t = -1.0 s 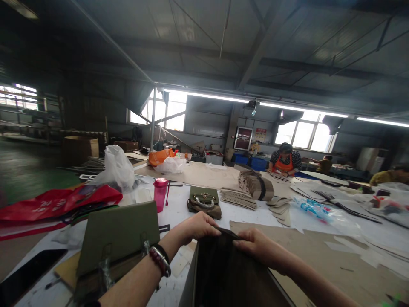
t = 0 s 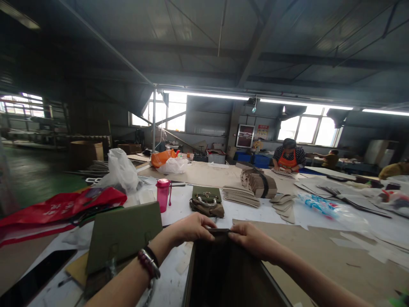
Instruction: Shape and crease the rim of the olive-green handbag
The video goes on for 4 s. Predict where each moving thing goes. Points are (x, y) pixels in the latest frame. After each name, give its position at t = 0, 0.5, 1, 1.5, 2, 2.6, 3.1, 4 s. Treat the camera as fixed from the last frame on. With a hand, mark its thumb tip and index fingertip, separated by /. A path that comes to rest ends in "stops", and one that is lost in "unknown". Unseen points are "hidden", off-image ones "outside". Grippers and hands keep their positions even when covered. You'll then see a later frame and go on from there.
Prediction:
olive-green unfinished open handbag: (229, 273) (227, 275) (231, 269) (229, 271) (218, 277) (206, 279) (207, 277) outside
left hand: (213, 240)/(219, 236) (204, 231)/(207, 233) (206, 226)/(207, 227) (205, 224)/(207, 224) (202, 236)/(207, 234) (196, 234)/(200, 241) (202, 233)/(202, 244) (188, 224)/(196, 242)
right hand: (229, 236)/(232, 246) (227, 234)/(234, 241) (225, 232)/(235, 237) unknown

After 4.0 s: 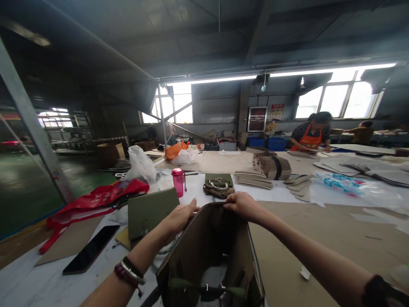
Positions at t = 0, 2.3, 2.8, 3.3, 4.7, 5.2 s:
olive-green unfinished open handbag: (212, 260) (219, 289) (235, 288) (245, 284) (231, 262) (230, 265)
left hand: (198, 200)/(207, 214) (201, 277)/(202, 303) (172, 292)/outside (212, 268)/(214, 235) (228, 257)/(233, 261) (232, 251)/(236, 262)

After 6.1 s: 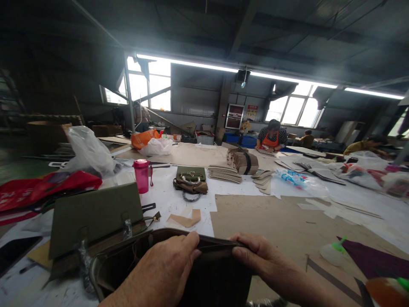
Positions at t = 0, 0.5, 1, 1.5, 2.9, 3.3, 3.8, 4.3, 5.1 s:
olive-green unfinished open handbag: (182, 275) (180, 275) (182, 273) (182, 276) (187, 282) (185, 282) (187, 277) (186, 275) (185, 270)
left hand: (193, 250)/(194, 259) (211, 262)/(210, 276) (207, 250)/(204, 268) (206, 251)/(202, 266) (184, 246)/(184, 257) (185, 240)/(177, 253) (182, 237)/(177, 249) (182, 236)/(177, 247) (178, 239)/(176, 248)
right hand: (234, 250)/(229, 261) (234, 250)/(230, 259) (236, 252)/(235, 266) (235, 255)/(233, 269) (233, 254)/(231, 268) (230, 253)/(232, 269) (225, 246)/(218, 245) (218, 243)/(229, 257) (203, 238)/(209, 248)

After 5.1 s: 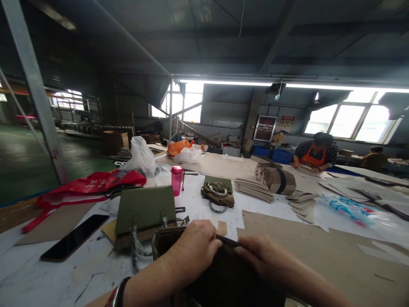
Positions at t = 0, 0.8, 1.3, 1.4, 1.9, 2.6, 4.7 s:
olive-green unfinished open handbag: (220, 275) (216, 273) (216, 267) (216, 266) (209, 267) (205, 275) outside
left hand: (215, 243)/(213, 251) (202, 232)/(196, 243) (199, 232)/(197, 243) (199, 233)/(197, 244) (196, 232)/(194, 243) (194, 232)/(189, 244) (193, 242)/(191, 239)
right hand: (237, 249)/(242, 262) (234, 248)/(245, 263) (231, 243)/(231, 251) (229, 241)/(232, 252) (212, 238)/(214, 247) (212, 240)/(213, 249) unknown

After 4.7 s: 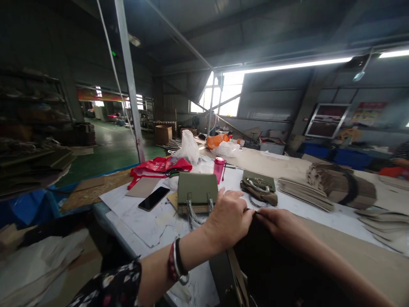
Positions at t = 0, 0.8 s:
olive-green unfinished open handbag: (265, 269) (287, 291)
left hand: (257, 218)/(252, 217) (223, 246)/(223, 228)

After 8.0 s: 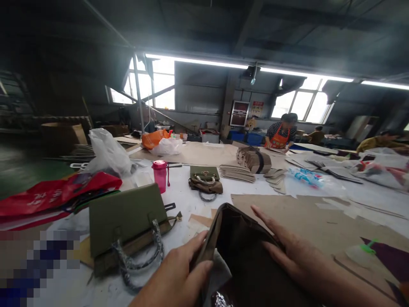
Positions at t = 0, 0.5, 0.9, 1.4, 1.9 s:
olive-green unfinished open handbag: (246, 263) (262, 276) (260, 278) (225, 294) (206, 282)
left hand: (212, 259)/(214, 226) (219, 265)/(210, 218) unknown
right hand: (266, 240)/(252, 210) (278, 247)/(265, 247) (273, 241)/(264, 247) (235, 254)/(221, 250) (207, 237)/(200, 236)

